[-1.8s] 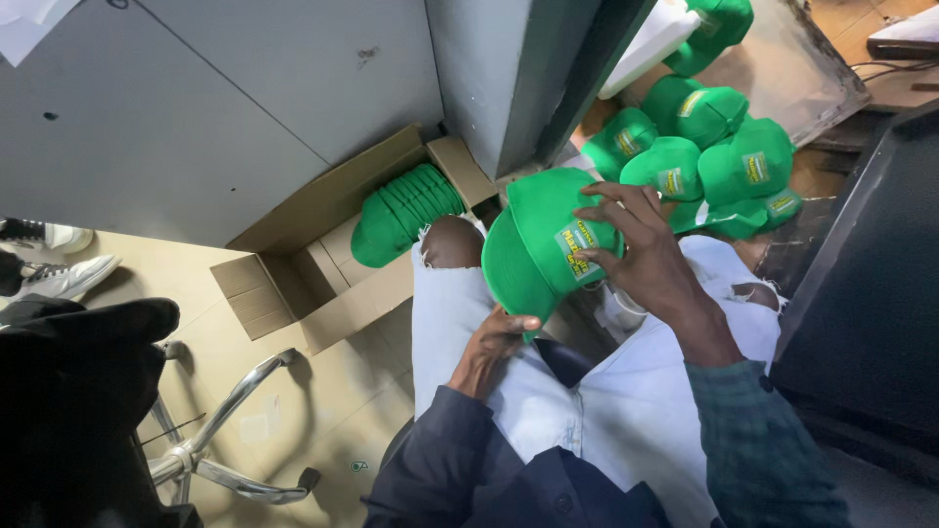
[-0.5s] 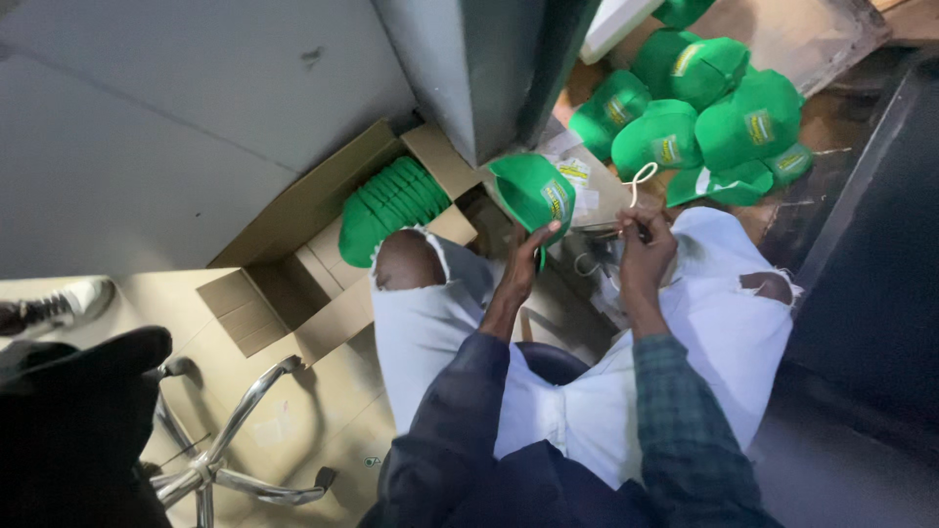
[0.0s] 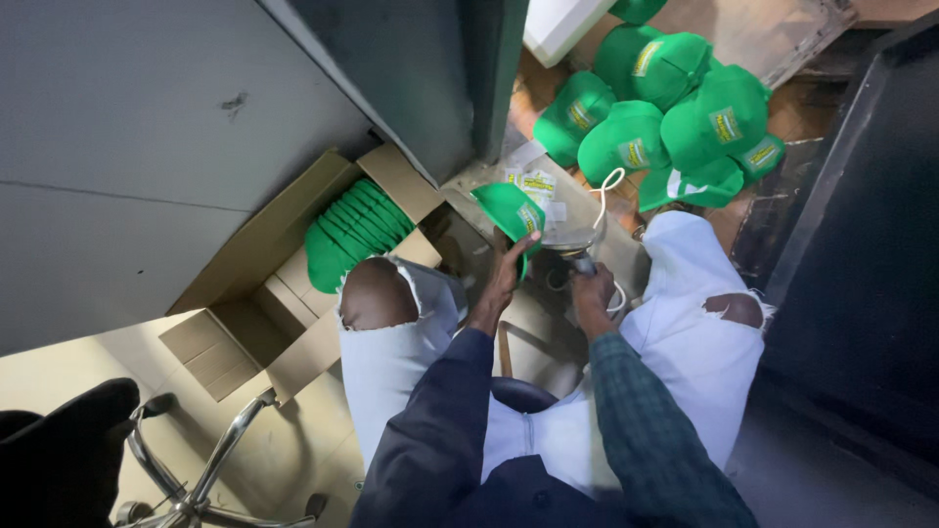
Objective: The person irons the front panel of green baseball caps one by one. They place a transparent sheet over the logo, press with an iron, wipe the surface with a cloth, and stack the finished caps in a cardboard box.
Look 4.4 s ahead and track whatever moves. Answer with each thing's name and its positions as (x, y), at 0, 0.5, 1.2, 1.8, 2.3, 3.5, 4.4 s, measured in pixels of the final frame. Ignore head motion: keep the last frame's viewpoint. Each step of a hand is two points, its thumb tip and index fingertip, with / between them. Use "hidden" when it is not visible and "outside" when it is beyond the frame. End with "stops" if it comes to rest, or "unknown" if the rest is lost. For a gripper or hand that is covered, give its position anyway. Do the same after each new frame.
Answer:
green baseball cap: (512, 217) (459, 216) (436, 258) (429, 263) (432, 263) (439, 259) (451, 259)
clothes iron: (575, 255) (579, 232) (475, 287) (470, 276) (473, 277) (480, 279) (496, 281)
small transparent logo film: (528, 219) (482, 203) hidden hidden hidden hidden hidden
left hand: (539, 229)/(520, 217) (428, 234)/(445, 206) (391, 311)/(429, 271) (391, 288)/(423, 257) (392, 286)/(426, 255) (404, 278)/(436, 252) (415, 285)/(450, 258)
right hand: (574, 271)/(587, 267) (586, 253)/(609, 246) (478, 297)/(519, 284) (464, 281)/(498, 258) (472, 278)/(503, 259) (476, 287)/(511, 271) (495, 282)/(528, 263)

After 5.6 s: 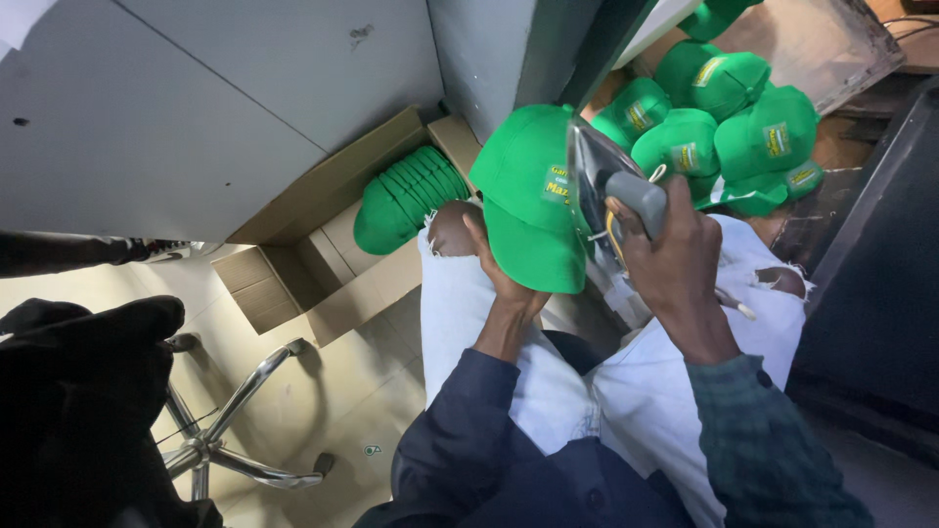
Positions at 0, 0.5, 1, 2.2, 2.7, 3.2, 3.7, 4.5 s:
green baseball cap: (528, 195) (521, 201) (524, 202) (535, 206) (531, 209) (547, 206) (542, 215) (539, 218)
clothes iron: (613, 202) (598, 201) (604, 203) (603, 204) (595, 206) (658, 197) (608, 206) (612, 211)
left hand: (466, 219)/(526, 192) (464, 214)/(522, 195) (500, 225)/(525, 201) (512, 236)/(524, 218) (513, 237)/(527, 220) (459, 227)/(519, 184) (471, 218)/(525, 195) (491, 220)/(534, 201)
right hand: (610, 205)/(655, 199) (588, 200)/(635, 188) (607, 209)/(646, 196) (606, 220)/(648, 206) (604, 224)/(633, 196) (662, 198)/(708, 207) (610, 216)/(647, 206) (607, 229)/(651, 201)

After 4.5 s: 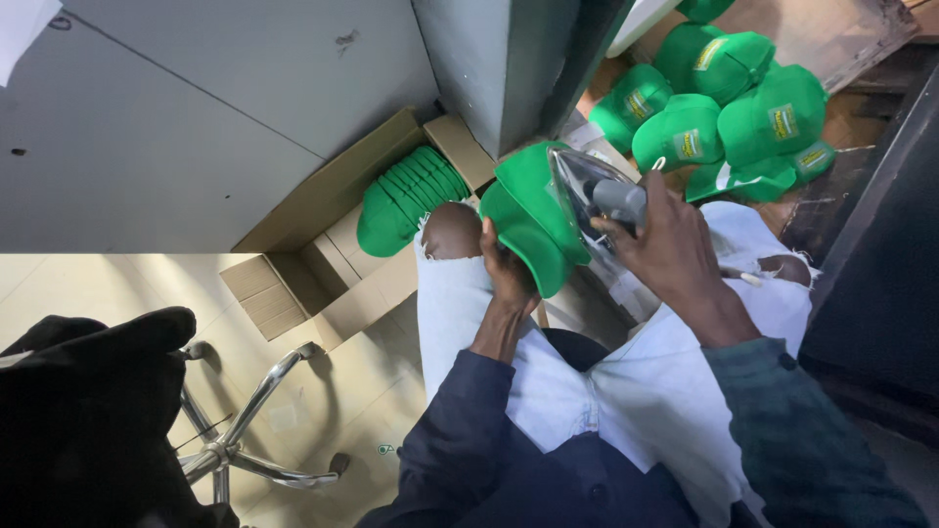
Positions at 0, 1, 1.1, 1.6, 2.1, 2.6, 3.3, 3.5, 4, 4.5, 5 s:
green baseball cap: (531, 214) (564, 199) (569, 201) (576, 205) (557, 214) (555, 210) (551, 194) (577, 192) (843, 231) (851, 279) (714, 265)
clothes iron: (602, 205) (651, 213) (645, 217) (599, 261) (614, 244) (621, 256) (623, 242) (623, 242) (623, 242) (623, 242) hidden
cream cloth: hidden hidden hidden hidden hidden hidden hidden hidden hidden (749, 362) (892, 378)
small transparent logo film: hidden (582, 188) (585, 191) (588, 195) (569, 202) (568, 197) (568, 179) (597, 179) (876, 225) (881, 276) (749, 256)
left hand: (482, 218)/(526, 197) (520, 186)/(542, 179) (529, 178)/(558, 176) (550, 147)/(548, 174) (525, 175)/(532, 189) (527, 160)/(523, 191) (488, 191)/(521, 171) (508, 190)/(546, 169) (741, 193)/(777, 191) (777, 227)/(810, 236) (616, 253)/(680, 237)
right hand: (598, 223)/(641, 193) (659, 214)/(669, 219) (653, 216)/(659, 225) (599, 265)/(614, 250) (619, 247)/(628, 242) (626, 264)/(649, 249) (699, 233)/(702, 213) (710, 265)/(702, 258) (865, 328)/(863, 329) (758, 370)/(754, 368) outside

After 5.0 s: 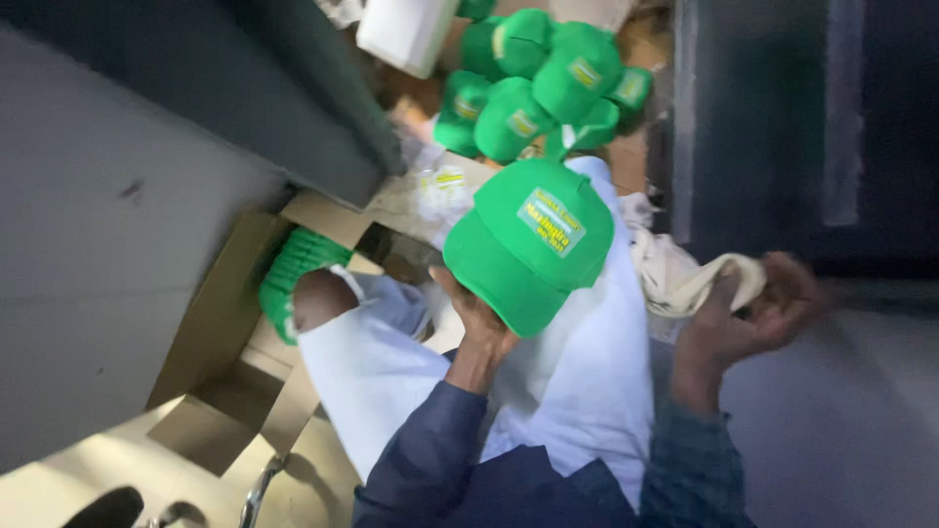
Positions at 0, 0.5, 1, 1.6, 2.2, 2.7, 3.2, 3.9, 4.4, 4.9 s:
green baseball cap: (530, 242) (470, 273) (478, 276) (473, 278) (485, 278) (492, 275) (500, 272) (492, 278) (511, 271) (509, 273)
cream cloth: (690, 279) (601, 291) (616, 282) (615, 280) (616, 279) (608, 278) (613, 276) (614, 278) (621, 276) (625, 276)
small transparent logo film: (552, 221) (490, 255) (498, 255) (493, 258) (506, 256) (515, 253) (524, 250) (513, 255) (537, 261) (535, 264)
left hand: (436, 273)/(500, 228) (409, 315)/(462, 270) (418, 312)/(464, 274) (415, 313)/(463, 272) (439, 308)/(476, 275) (474, 316)/(482, 276) (490, 319)/(502, 280) (470, 311)/(483, 271) (509, 332)/(511, 290) (522, 336)/(516, 294)
right hand: (740, 264)/(779, 271) (476, 305)/(469, 288) (498, 276)/(506, 286) (495, 283)/(501, 280) (512, 278)/(516, 286) (497, 277)/(502, 282) (503, 271)/(507, 278) (502, 280)/(509, 288) (518, 266)/(522, 271) (519, 261)/(522, 259)

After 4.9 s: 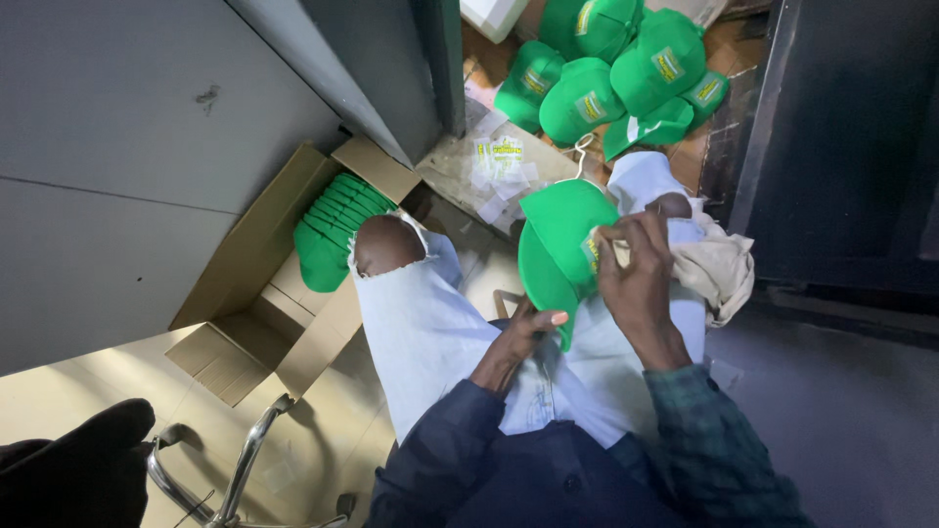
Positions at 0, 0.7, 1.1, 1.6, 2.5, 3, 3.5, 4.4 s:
green baseball cap: (565, 252) (567, 245) (568, 239) (570, 245) (574, 246) (551, 241) (543, 241) (529, 239)
cream cloth: (714, 270) (714, 271) (715, 272) (717, 273) (718, 273) (704, 283) (698, 282) (741, 340)
small transparent logo film: (594, 248) (597, 258) (598, 253) (601, 257) (606, 259) (580, 244) (570, 240) (553, 231)
left hand: (569, 316)/(566, 275) (565, 328)/(565, 291) (564, 312)/(561, 272) (569, 322)/(565, 282) (568, 320)/(567, 280) (534, 297)/(550, 267) (522, 289)/(533, 255) (487, 275)/(504, 234)
right hand: (599, 238)/(606, 236) (605, 238)/(611, 241) (612, 239)/(615, 239) (615, 234)/(618, 237) (626, 233)/(629, 235) (591, 330)/(592, 336) (641, 280)/(632, 275) (792, 363)/(808, 336)

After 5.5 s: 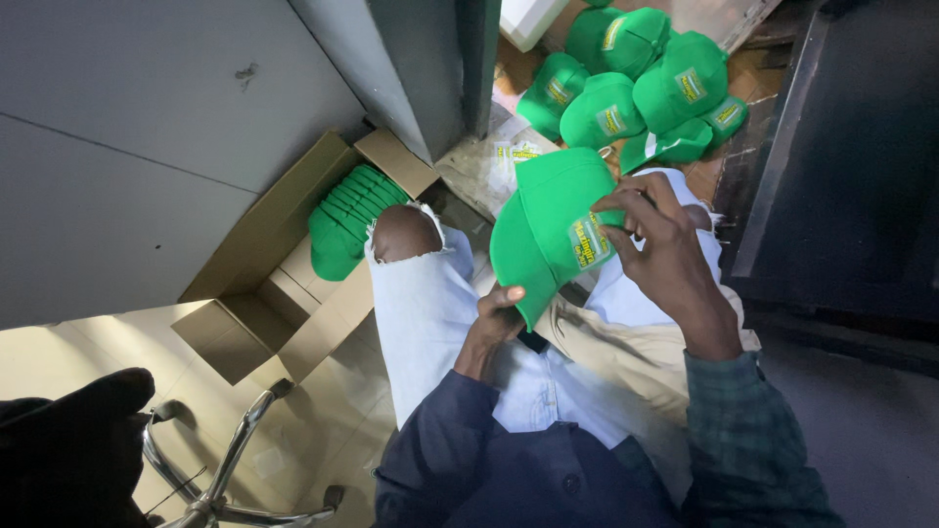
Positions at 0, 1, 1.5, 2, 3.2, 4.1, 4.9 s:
green baseball cap: (552, 227) (517, 221) (397, 191) (435, 192) (431, 200) (463, 216) (481, 220)
small transparent logo film: (590, 239) (573, 230) (598, 156) (478, 178) hidden hidden hidden
larger transparent sheet: hidden hidden hidden hidden (531, 182) (481, 195) (488, 201)
left hand: (523, 289)/(537, 245) (461, 250)/(486, 216) (356, 236)/(372, 205) (435, 196)/(439, 190) (436, 205)/(429, 201) (413, 254)/(442, 218) (430, 257)/(468, 224)
right hand: (603, 228)/(596, 208) (598, 237)/(598, 237) (615, 153)/(627, 130) (488, 188)/(501, 187) (503, 185)/(515, 177) (498, 222)/(488, 224) (510, 207)/(534, 163)

